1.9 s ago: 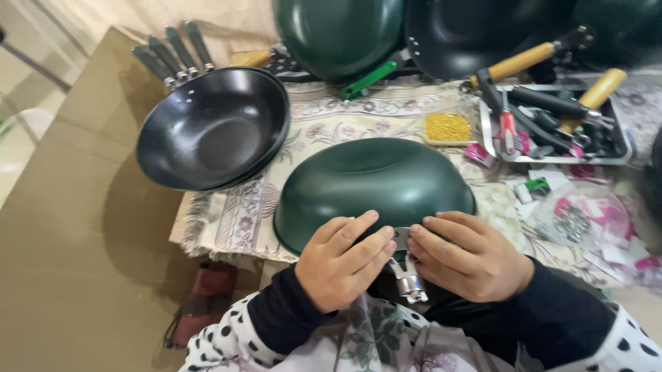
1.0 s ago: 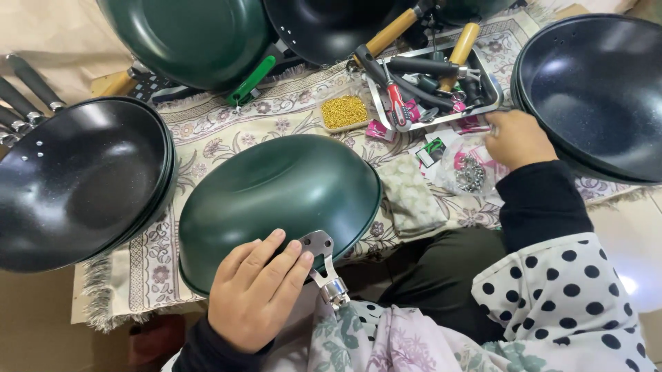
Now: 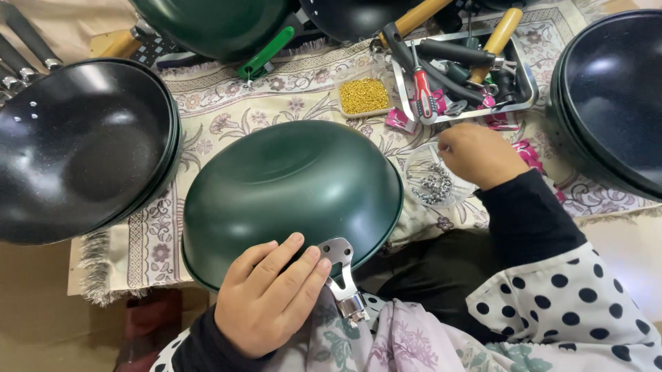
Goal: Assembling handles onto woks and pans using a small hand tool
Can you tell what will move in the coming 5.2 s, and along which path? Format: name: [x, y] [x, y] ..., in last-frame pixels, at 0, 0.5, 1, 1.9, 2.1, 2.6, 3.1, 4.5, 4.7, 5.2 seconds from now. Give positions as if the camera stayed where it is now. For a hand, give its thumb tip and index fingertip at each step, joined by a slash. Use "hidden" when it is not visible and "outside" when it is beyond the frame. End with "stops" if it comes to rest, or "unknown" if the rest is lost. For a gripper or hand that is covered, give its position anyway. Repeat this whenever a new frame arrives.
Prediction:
dark green wok without handle: [292, 196] [290, 199] [274, 206] [264, 209] [262, 210] [265, 209] [271, 211] [283, 193] [267, 203] [273, 202]
silver metal handle bracket: [343, 277] [341, 279] [334, 283] [329, 286] [329, 288] [334, 294] [329, 281] [306, 280] [309, 283] [310, 284]
small silver screw: hidden hidden hidden [341, 244] [333, 247] [320, 248] [360, 279] [329, 229] [304, 246] [311, 245]
left hand: [315, 274]/[327, 265] [312, 280]/[324, 268] [313, 275]/[315, 272] [305, 275]/[313, 269] [305, 278]/[315, 270] [314, 271]/[322, 263] [304, 273]/[315, 260] [279, 273]/[291, 262] [283, 274]/[294, 265] [285, 274]/[293, 266]
right hand: [445, 152]/[446, 155] [441, 171]/[436, 175] [438, 174]/[434, 174] [345, 249]/[345, 238] [340, 253]/[334, 241] [337, 253]/[326, 245] [365, 282]/[359, 274] [305, 252]/[293, 236] [229, 259]/[211, 227] [306, 265]/[283, 230]

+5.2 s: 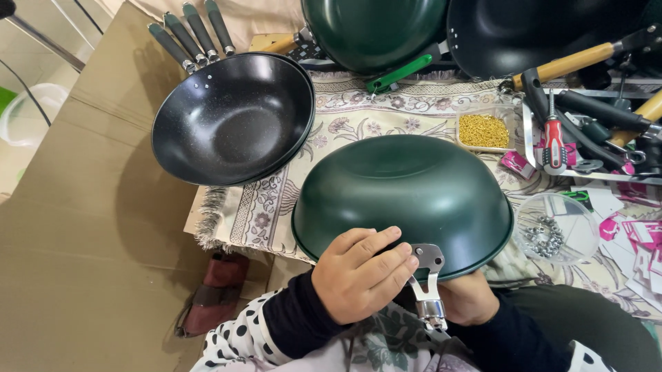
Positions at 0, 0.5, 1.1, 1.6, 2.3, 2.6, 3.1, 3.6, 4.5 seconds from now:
dark green wok without handle: [402, 202] [402, 203] [406, 202] [396, 205] [395, 210] [386, 224] [383, 217] [409, 202] [407, 195]
silver metal handle bracket: [428, 283] [431, 286] [433, 280] [403, 270] [400, 276] [396, 273] [409, 277] [413, 258] [414, 250]
small silver screw: [420, 251] [423, 253] [425, 246] [405, 248] [400, 244] [395, 243] [403, 235] [410, 226] [411, 219]
left hand: [407, 267]/[414, 263] [406, 273]/[417, 265] [419, 280]/[419, 256] [388, 258]/[397, 239] [385, 252]/[392, 239] [376, 258]/[387, 233] [395, 253]/[400, 237] [395, 247]/[403, 221] [401, 236]/[402, 213]
right hand: [410, 268]/[395, 230] [439, 264]/[417, 237] [441, 256]/[428, 257] [413, 253]/[405, 236] [426, 257]/[425, 285] [400, 317]/[388, 309] [421, 270]/[419, 265] [568, 200]/[566, 194] [528, 226]/[524, 225]

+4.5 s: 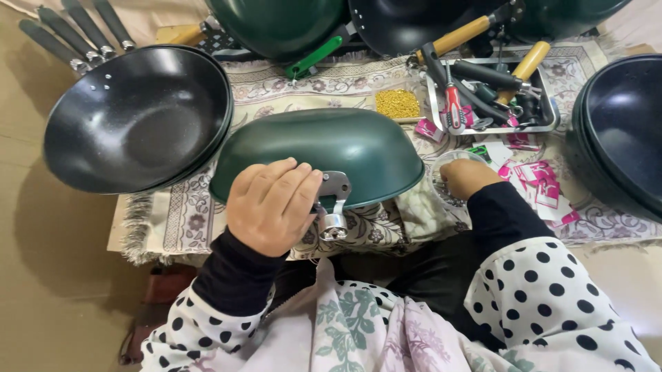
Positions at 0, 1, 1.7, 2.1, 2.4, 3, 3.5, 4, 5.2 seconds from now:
dark green wok without handle: [319, 155] [310, 163] [298, 165] [289, 156] [288, 147] [287, 145] [283, 147] stops
silver metal handle bracket: [333, 205] [333, 208] [335, 205] [341, 203] [344, 193] [344, 196] [343, 203] [341, 208] [347, 213]
small silver nut: hidden hidden [434, 159] [350, 170] [338, 152] [331, 162] [328, 169] [325, 175] [336, 179]
left hand: [319, 193]/[318, 173] [310, 193]/[316, 177] [315, 184]/[317, 178] [322, 178]/[322, 176] [324, 168]/[323, 166] [320, 173]/[324, 165] [321, 177]/[323, 170] [319, 174]/[317, 185] [326, 180]/[319, 193]
right hand: [450, 181]/[447, 181] [449, 182]/[451, 183] [444, 164]/[437, 162] [358, 172]/[352, 166] [346, 152]/[342, 152] [341, 164]/[337, 163] [334, 174]/[336, 172] [334, 177]/[328, 177] [340, 187]/[330, 181]

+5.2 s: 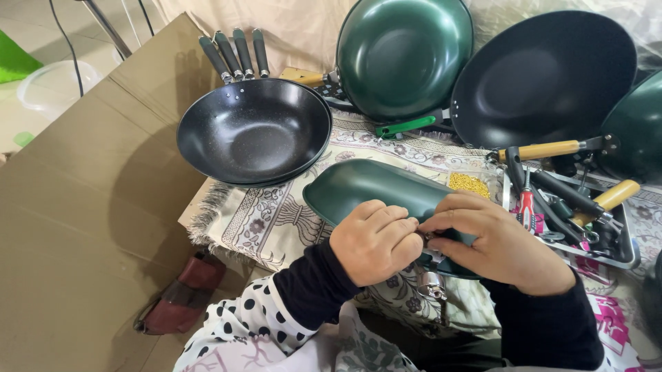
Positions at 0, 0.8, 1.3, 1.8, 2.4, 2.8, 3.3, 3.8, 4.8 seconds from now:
silver metal handle bracket: [431, 268] [431, 267] [431, 269] [430, 267] [428, 265] [428, 265] [427, 262] [425, 260] [423, 256]
right hand: [427, 243]/[420, 235] [429, 241]/[425, 233] [423, 244]/[430, 236] [433, 237]/[424, 238] [432, 237]/[421, 230] [428, 241]/[425, 235] [428, 239]/[426, 234] [425, 233]/[426, 231] [436, 225]/[419, 229]

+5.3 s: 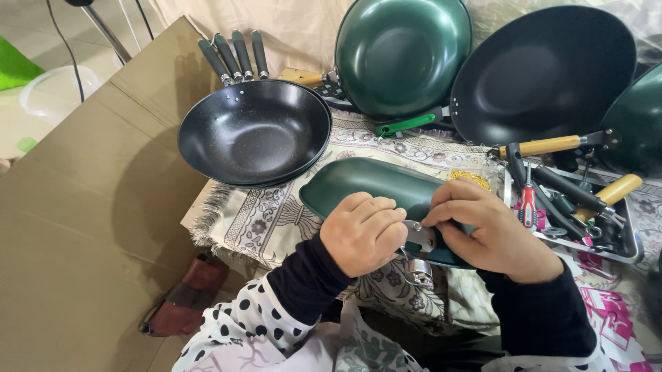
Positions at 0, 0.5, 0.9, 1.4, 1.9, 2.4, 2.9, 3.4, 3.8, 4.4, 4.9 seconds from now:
dark green wok without handle: [388, 192] [389, 192] [389, 191] [391, 191] [391, 191] [393, 191] [394, 190] [400, 188] [404, 182] [410, 182] [406, 187]
silver metal handle bracket: [420, 253] [418, 251] [421, 252] [421, 253] [422, 253] [423, 253] [427, 252] [436, 248] [450, 240] [457, 238] [439, 222]
small silver nut: [418, 226] [416, 224] [417, 227] [418, 225] [418, 225] [421, 225] [422, 225] [433, 220] hidden hidden hidden
left hand: [402, 226]/[399, 232] [400, 225]/[398, 230] [404, 227]/[400, 231] [405, 227]/[403, 229] [403, 228]/[402, 228] [405, 225]/[403, 230] [409, 229]/[408, 226] [416, 217]/[415, 224] [433, 205]/[425, 217] [436, 205]/[429, 216] [413, 219]/[429, 197]
right hand: [438, 220]/[426, 229] [425, 224]/[418, 223] [421, 228]/[420, 224] [424, 224]/[414, 225] [425, 224]/[414, 225] [431, 220]/[419, 219] [425, 228]/[423, 223] [443, 217]/[432, 216] [445, 213]/[443, 210] [446, 213]/[450, 206] [472, 223]/[468, 207]

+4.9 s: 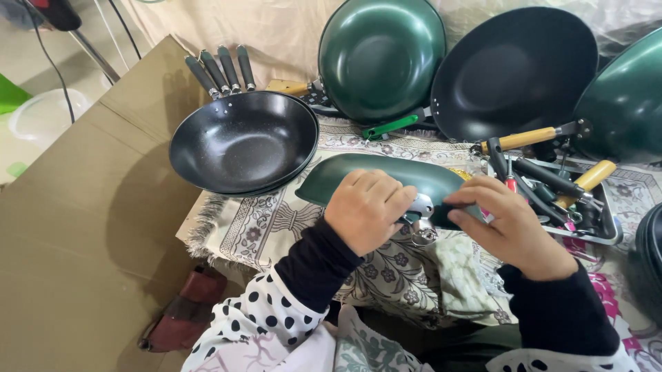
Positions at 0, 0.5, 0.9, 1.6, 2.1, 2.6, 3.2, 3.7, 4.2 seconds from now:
dark green wok without handle: [388, 186] [392, 183] [395, 185] [408, 190] [415, 200] [415, 198] [415, 195] [407, 200] [405, 197]
silver metal handle bracket: [421, 217] [399, 207] [404, 214] [414, 231] [413, 256] [412, 255] [413, 254] [415, 257] [407, 245]
left hand: [397, 216]/[409, 193] [399, 204]/[392, 181] [384, 206]/[404, 185] [391, 223]/[424, 204] [388, 250]/[422, 217] [384, 245]/[419, 215] [394, 240]/[417, 216] [388, 254]/[407, 224] [385, 243]/[397, 218]
right hand: [451, 215]/[447, 200] [464, 244]/[474, 211] [475, 219]/[474, 210] [501, 229]/[501, 221] [513, 258]/[507, 255] [510, 276]/[497, 274] [503, 278]/[492, 277] [501, 284]/[496, 282] [500, 280]/[495, 283]

